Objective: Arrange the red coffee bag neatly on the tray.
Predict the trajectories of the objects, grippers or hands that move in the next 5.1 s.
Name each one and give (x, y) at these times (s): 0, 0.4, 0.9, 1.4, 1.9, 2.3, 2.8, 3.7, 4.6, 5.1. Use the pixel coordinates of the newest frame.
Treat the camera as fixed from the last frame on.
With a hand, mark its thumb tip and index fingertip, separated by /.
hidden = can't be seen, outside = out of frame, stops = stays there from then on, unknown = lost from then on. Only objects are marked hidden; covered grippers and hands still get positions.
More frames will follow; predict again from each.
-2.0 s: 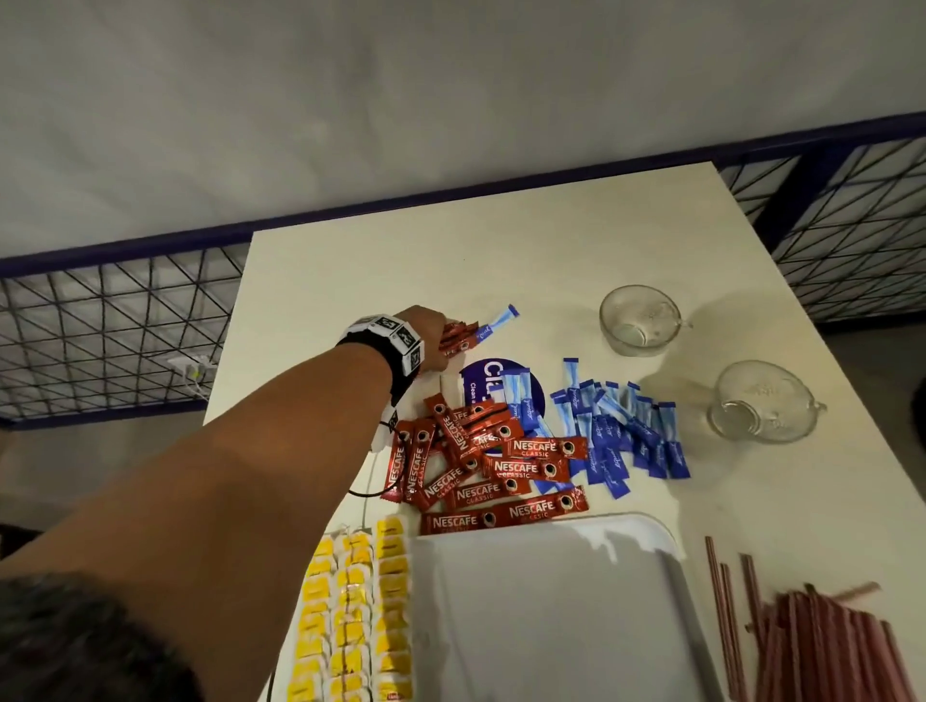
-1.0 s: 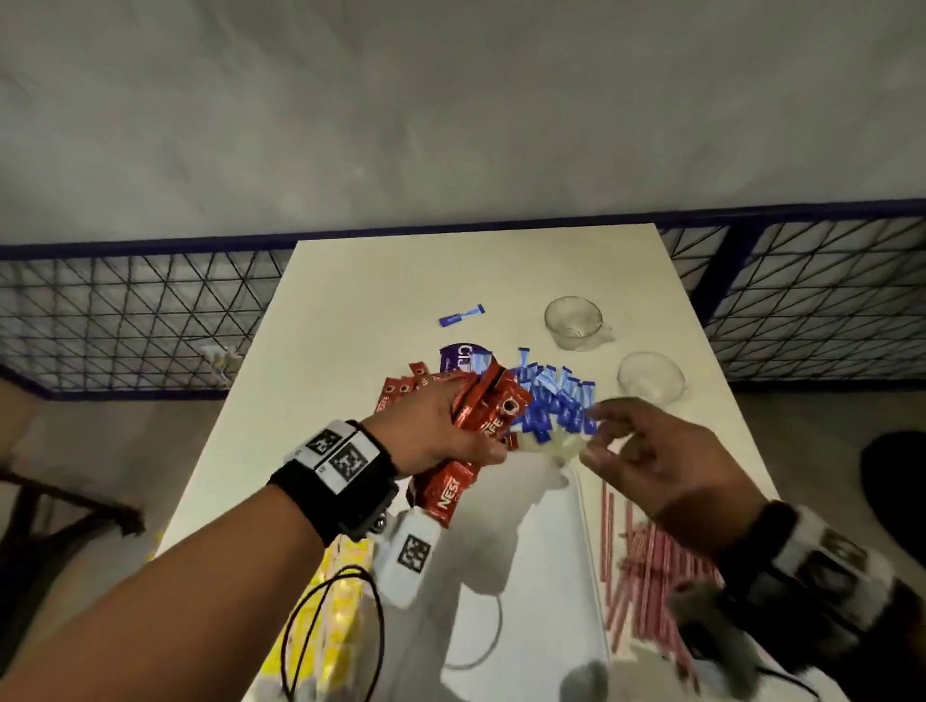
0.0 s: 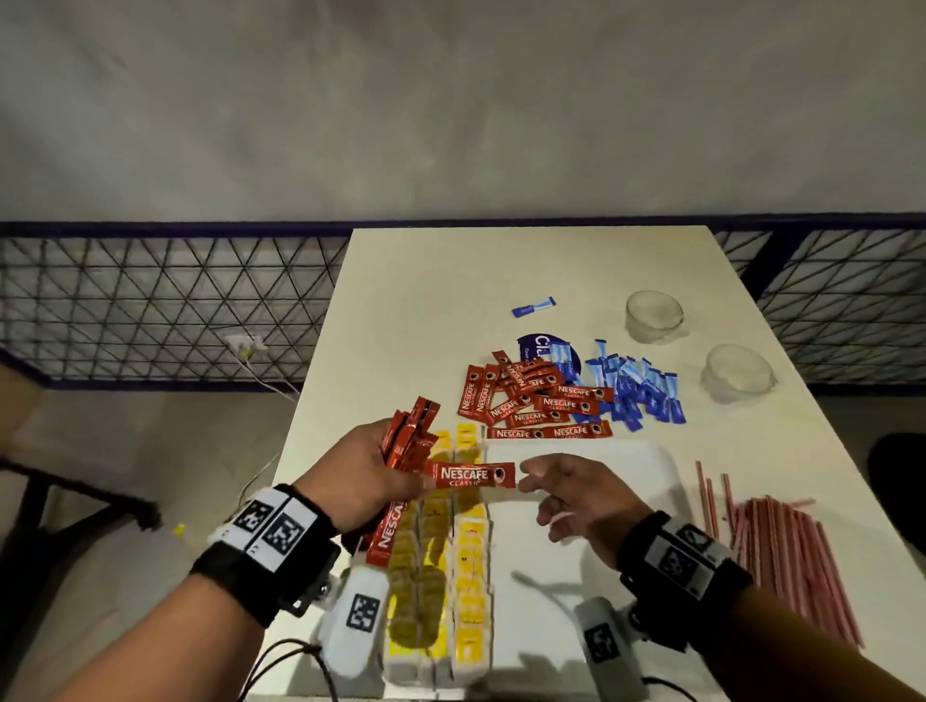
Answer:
bunch of red Nescafe sachets: (401, 478) (414, 471) (360, 511) (354, 512) (436, 501) (445, 486) (430, 452) (423, 454) (359, 512) (359, 511)
red Nescafe sachet: (469, 475) (534, 460) (519, 456) stops
red Nescafe sachet: hidden hidden hidden hidden hidden (495, 420) (487, 413) (527, 426) (516, 471) (516, 471)
left hand: (434, 487)/(428, 459) (448, 474)/(432, 456) (394, 514)/(386, 487) (390, 512)/(380, 487) (471, 516)/(469, 492) (481, 471)/(479, 453) (457, 419)/(462, 424) (453, 431)/(446, 423) (388, 486)/(383, 477) (389, 481)/(385, 474)
right hand: (531, 471)/(522, 476) (578, 472)/(571, 475) (554, 450)/(551, 465) (541, 450)/(548, 467) (467, 426)/(461, 420) (524, 401)/(524, 407) (531, 416)/(534, 403) (566, 429)/(565, 432) (543, 466)/(548, 477) (534, 461)/(551, 474)

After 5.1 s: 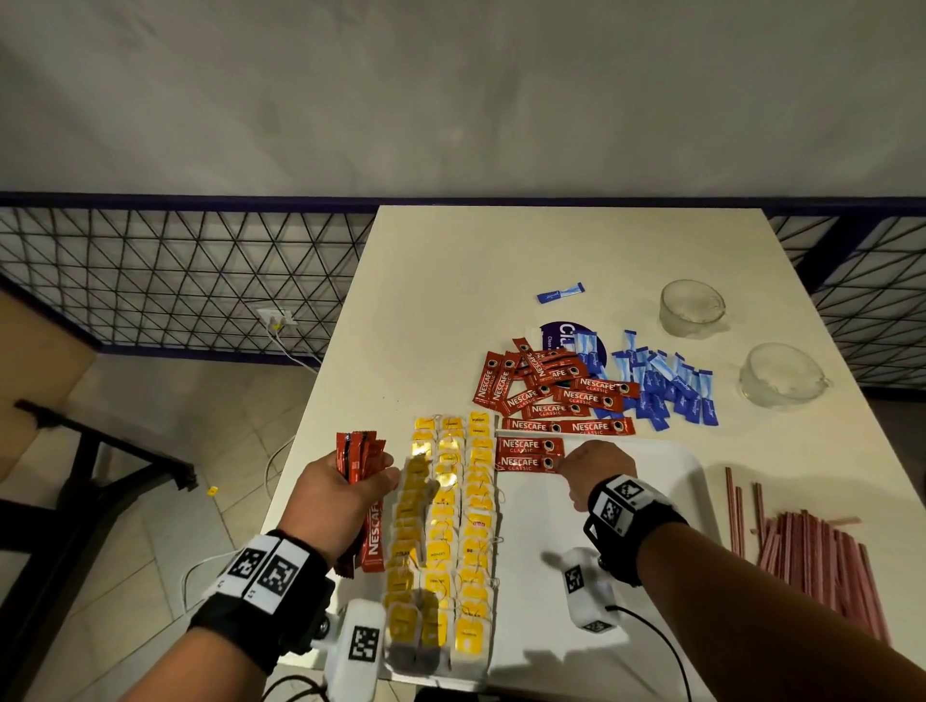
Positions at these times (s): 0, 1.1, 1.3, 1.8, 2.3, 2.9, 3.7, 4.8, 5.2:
bunch of red Nescafe sachets: (363, 496) (416, 438) (416, 436) (392, 470) (365, 485) (368, 488) (363, 489) (370, 483) (369, 482)
red Nescafe sachet: hidden (491, 419) (491, 419) (561, 488) (530, 489) (527, 482) (522, 481) (526, 475) (529, 476)
left hand: (395, 468)/(391, 460) (456, 426)/(440, 404) (452, 423)/(441, 404) (443, 452)/(416, 442) (407, 462)/(394, 450) (408, 460)/(396, 453) (402, 462)/(391, 453) (409, 455)/(398, 451) (409, 454)/(396, 451)
right hand: (550, 455)/(566, 469) (533, 416)/(535, 426) (535, 419)/(532, 425) (605, 491)/(598, 498) (548, 483)/(544, 477) (535, 476)/(525, 481) (519, 482)/(515, 451) (538, 509)/(537, 504) (544, 498)/(532, 481)

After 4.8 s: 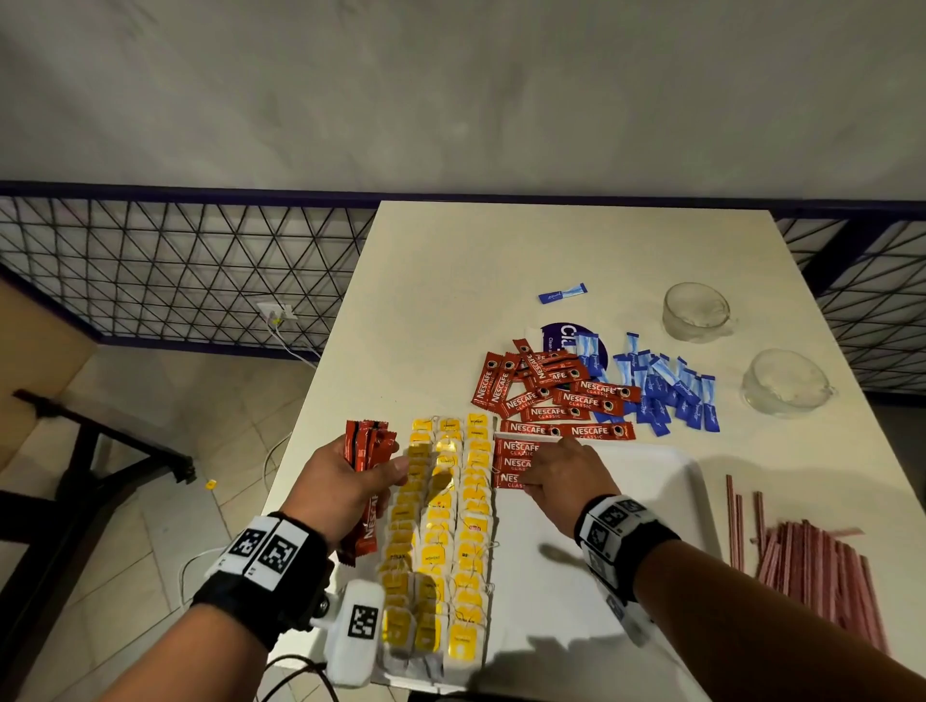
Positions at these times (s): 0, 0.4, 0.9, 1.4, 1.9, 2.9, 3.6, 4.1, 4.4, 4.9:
bunch of red Nescafe sachets: (365, 486) (364, 485) (373, 484) (443, 475) (423, 451) (374, 487) (372, 491) (370, 492) stops
red Nescafe sachet: hidden hidden hidden hidden (502, 434) (528, 503) stops
left hand: (405, 459)/(394, 454) (405, 457)/(392, 454) (410, 455)/(400, 457) (464, 411)/(478, 448) (471, 448)/(452, 429) (413, 477)/(396, 468) stops
right hand: (536, 513)/(534, 509) (542, 502)/(530, 485) (521, 470)/(518, 459) (460, 451)/(463, 420) (539, 433)/(536, 428) (553, 497)/(565, 508) (555, 491)/(573, 515) (549, 477)/(556, 483) (525, 471)/(514, 463) (522, 491)/(513, 462)

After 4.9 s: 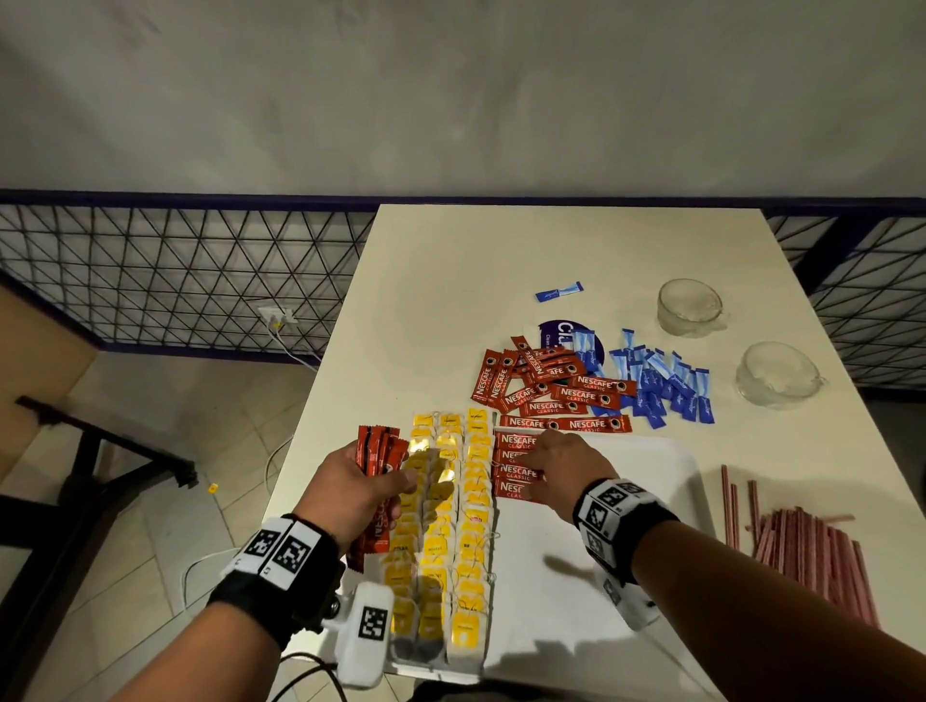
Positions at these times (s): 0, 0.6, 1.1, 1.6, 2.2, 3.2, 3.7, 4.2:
bunch of red Nescafe sachets: (376, 489) (392, 492) (441, 487) (429, 469) (391, 490) (395, 496) (435, 490) (419, 500)
red Nescafe sachet: hidden hidden (484, 464) (546, 484) (531, 511) stops
red Nescafe sachet: hidden hidden hidden hidden hidden hidden (500, 485) (550, 540)
left hand: (413, 474)/(400, 462) (434, 477)/(419, 472) (490, 502)/(477, 472) (463, 464)/(455, 455) (428, 483)/(418, 479) (432, 496)/(419, 485) (475, 506)/(469, 483) (460, 508)/(446, 499)
right hand: (522, 483)/(513, 455) (500, 462)/(498, 446) (511, 434)/(516, 444) (583, 480)/(581, 487) (551, 510)/(568, 529) (549, 487)/(576, 503) (528, 473)/(536, 479) (594, 552)/(589, 550)

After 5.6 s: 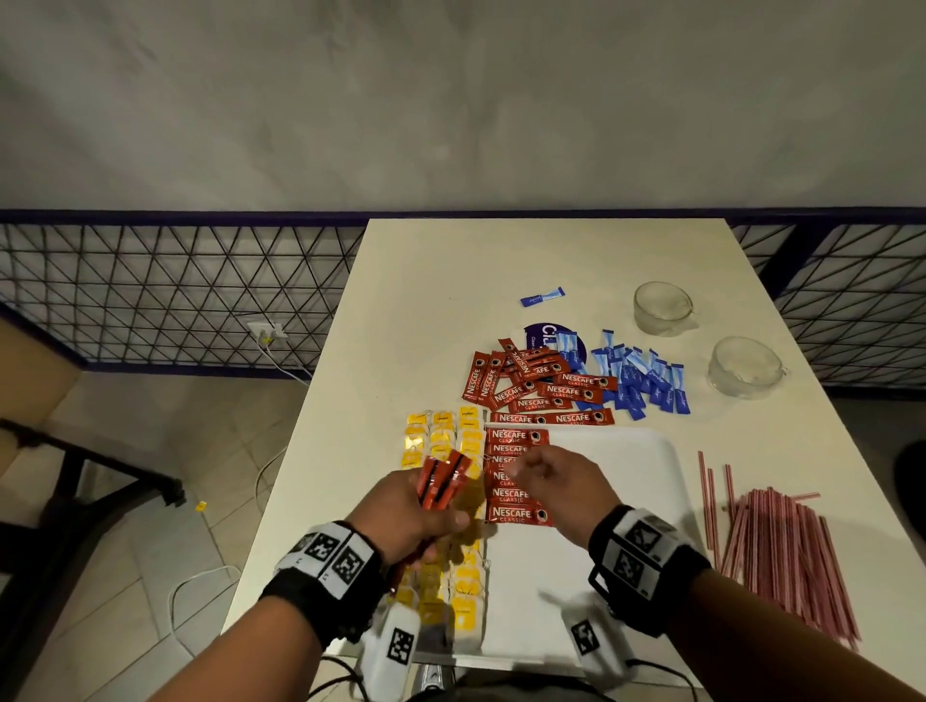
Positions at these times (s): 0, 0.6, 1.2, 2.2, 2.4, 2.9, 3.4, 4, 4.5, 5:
bunch of red Nescafe sachets: (431, 502) (446, 485) (424, 477) (393, 495) (394, 494) (408, 504) (380, 505) (413, 526) (371, 544) (365, 542)
red Nescafe sachet: hidden (498, 472) (523, 496) (522, 535) stops
red Nescafe sachet: hidden hidden hidden hidden hidden hidden (444, 490) (540, 525) (523, 558) (521, 554)
left hand: (465, 519)/(451, 510) (477, 489)/(471, 475) (457, 469)/(454, 457) (426, 489)/(422, 476) (426, 490)/(423, 477) (444, 508)/(436, 505) (422, 492)/(423, 508) (454, 511)/(449, 496) (416, 527)/(410, 514) (401, 529)/(401, 516)
right hand: (505, 464)/(513, 475) (529, 445)/(532, 456) (565, 507)/(566, 509) (564, 547)/(561, 547) (556, 543)/(558, 548) (502, 485)/(514, 495) (472, 469)/(472, 475) (582, 521)/(579, 531) (553, 562)/(562, 575) (546, 551)/(565, 580)

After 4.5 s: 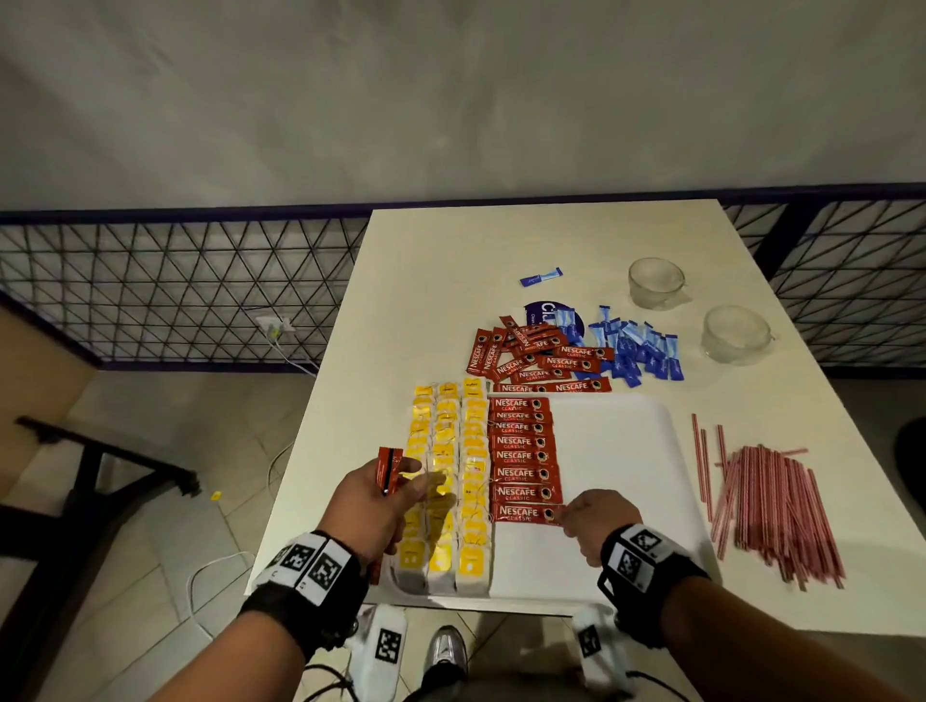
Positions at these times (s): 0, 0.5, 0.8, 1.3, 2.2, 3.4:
bunch of red Nescafe sachets: (385, 492) (380, 492) (383, 492) (478, 488) (425, 496) (412, 502)
red Nescafe sachet: hidden hidden hidden (487, 474) (534, 486) (528, 538)
left hand: (425, 476)/(420, 466) (412, 480)/(412, 469) (422, 480)/(418, 484) (512, 509)/(493, 513) (465, 475)/(461, 496) (445, 496)/(445, 492)
right hand: (555, 515)/(563, 526) (548, 506)/(567, 533) (546, 505)/(569, 533) (493, 468)/(498, 473) (569, 486)/(570, 491) (559, 537)/(562, 540)

